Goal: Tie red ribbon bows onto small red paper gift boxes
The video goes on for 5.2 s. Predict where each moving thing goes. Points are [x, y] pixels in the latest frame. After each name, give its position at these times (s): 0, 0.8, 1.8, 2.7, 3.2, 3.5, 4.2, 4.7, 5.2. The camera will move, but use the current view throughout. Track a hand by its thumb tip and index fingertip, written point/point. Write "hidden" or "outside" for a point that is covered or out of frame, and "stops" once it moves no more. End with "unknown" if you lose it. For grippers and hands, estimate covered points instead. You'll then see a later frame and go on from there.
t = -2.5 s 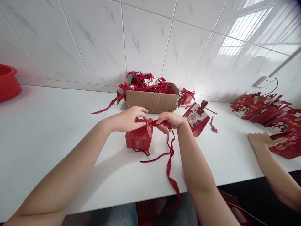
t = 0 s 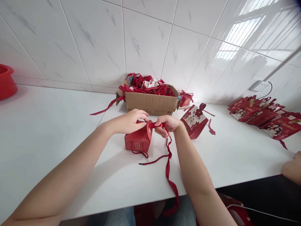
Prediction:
red satin ribbon: [169, 154] [166, 152] [154, 144] [154, 151] [154, 152] [154, 152] [154, 152] [156, 144] [145, 125]
left hand: [148, 124]/[150, 125] [145, 115]/[143, 120] [138, 100]/[139, 104] [139, 117]/[138, 117] [139, 116]/[141, 117] [139, 118]/[141, 117] [140, 117]/[141, 120] [131, 101]/[129, 104] [98, 72]/[97, 73]
right hand: [155, 125]/[165, 133] [150, 127]/[155, 129] [148, 102]/[148, 103] [146, 113]/[149, 120] [141, 117]/[143, 122] [143, 118]/[144, 122] [141, 118]/[140, 119] [143, 113]/[146, 119] [154, 130]/[162, 130]

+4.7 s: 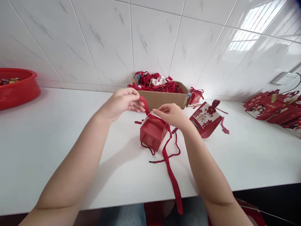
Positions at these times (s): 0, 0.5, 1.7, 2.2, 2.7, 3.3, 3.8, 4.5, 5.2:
small red paper gift box: [153, 132] [152, 133] [151, 137] [151, 137] [156, 134] [155, 137] [158, 138] [151, 137] [151, 136]
red satin ribbon: [167, 141] [156, 122] [154, 127] [154, 125] [158, 121] [158, 124] [164, 125] [163, 91] [161, 93]
left hand: [142, 98]/[140, 101] [111, 68]/[109, 70] [128, 76]/[130, 75] [133, 89]/[127, 75] [153, 64]/[143, 61] [166, 60]/[158, 63] [164, 51]/[155, 53] [175, 69]/[166, 67] [175, 75]/[173, 71]
right hand: [153, 110]/[156, 116] [164, 128]/[173, 127] [165, 123]/[166, 119] [176, 115]/[173, 112] [184, 82]/[178, 88] [180, 75]/[173, 85] [182, 78]/[176, 89] [166, 81]/[161, 88] [167, 80]/[160, 92]

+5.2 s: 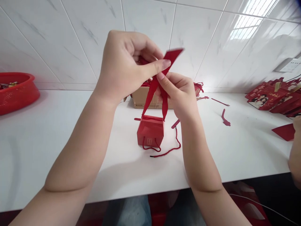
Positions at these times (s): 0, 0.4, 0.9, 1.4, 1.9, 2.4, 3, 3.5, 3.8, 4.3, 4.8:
small red paper gift box: [150, 131] [150, 131] [150, 131] [150, 131] [150, 131] [151, 131] [156, 131] stops
red satin ribbon: [154, 87] [157, 91] [153, 93] [147, 97] [150, 102] [151, 116] [153, 119] [154, 121] [154, 121] [156, 122] [157, 123]
left hand: [167, 67]/[165, 63] [151, 101]/[153, 95] [151, 81]/[154, 96] [155, 81]/[157, 91] [138, 91]/[132, 96] [127, 106]/[121, 107] [125, 118]/[121, 118] [123, 122]/[120, 118] [136, 113]/[133, 105] [152, 127]/[148, 123] [152, 127]/[148, 125]
right hand: [160, 73]/[154, 86] [158, 77]/[149, 82] [157, 82]/[152, 89] [152, 91]/[149, 100] [171, 101]/[165, 106] [185, 117]/[184, 125] [183, 120]/[185, 126] [182, 120]/[182, 122] [183, 109]/[179, 97] [166, 123]/[165, 119] [165, 125]/[165, 124]

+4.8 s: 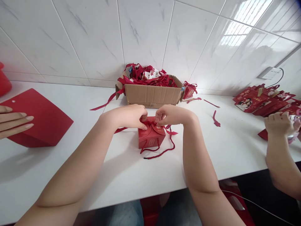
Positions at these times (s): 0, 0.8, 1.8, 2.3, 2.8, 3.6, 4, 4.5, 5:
left hand: [147, 129]/[142, 125] [142, 128]/[137, 127] [139, 128]/[132, 127] [140, 130]/[130, 128] [139, 130]/[132, 127] [148, 116]/[150, 116] [147, 114]/[151, 114] [152, 122]/[156, 115] [156, 120]/[156, 114]
right hand: [160, 126]/[160, 125] [160, 127]/[163, 126] [158, 128]/[168, 127] [168, 135]/[166, 130] [161, 124]/[161, 127] [159, 122]/[157, 125] [159, 125]/[161, 122] [153, 126]/[155, 128] [153, 127]/[156, 126]

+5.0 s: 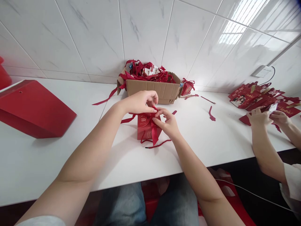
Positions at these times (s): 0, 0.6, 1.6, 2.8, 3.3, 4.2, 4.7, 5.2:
small red paper gift box: [150, 126] [150, 126] [154, 124] [152, 128] [153, 129] [155, 126] [157, 124] [154, 122]
red satin ribbon: [154, 116] [154, 116] [157, 115] [157, 117] [155, 112] [159, 112] [160, 111] [159, 109]
left hand: [156, 112]/[156, 106] [158, 110]/[156, 108] [152, 115]/[148, 116] [152, 116]/[150, 116] [157, 108]/[157, 112] [159, 113]/[154, 112] [161, 114]/[161, 105] [160, 110]/[158, 103]
right hand: [154, 118]/[156, 117] [155, 118]/[151, 112] [158, 113]/[158, 117] [158, 114]/[155, 118] [156, 117]/[154, 116] [158, 112]/[165, 109] [159, 110]/[163, 108] [158, 111]/[158, 107]

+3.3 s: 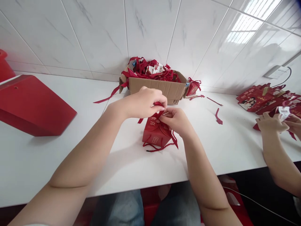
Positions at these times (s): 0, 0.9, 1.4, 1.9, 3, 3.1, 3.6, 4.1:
small red paper gift box: [156, 132] [158, 129] [160, 126] [157, 124] [161, 125] stops
red satin ribbon: [159, 114] [163, 113] [164, 112] [163, 110] [165, 111] [165, 111] [165, 112] [165, 114]
left hand: [161, 109]/[161, 114] [162, 114]/[158, 113] [165, 116]/[165, 106] [164, 111]/[162, 103] [162, 112]/[163, 105] [163, 111]/[163, 105] [164, 110]/[165, 107] [162, 114]/[158, 114]
right hand: [160, 119]/[157, 117] [162, 113]/[169, 110] [164, 111]/[167, 109] [162, 112]/[161, 108] [164, 115]/[163, 111] [164, 115]/[164, 112] [165, 112]/[163, 115] [164, 112]/[163, 113]

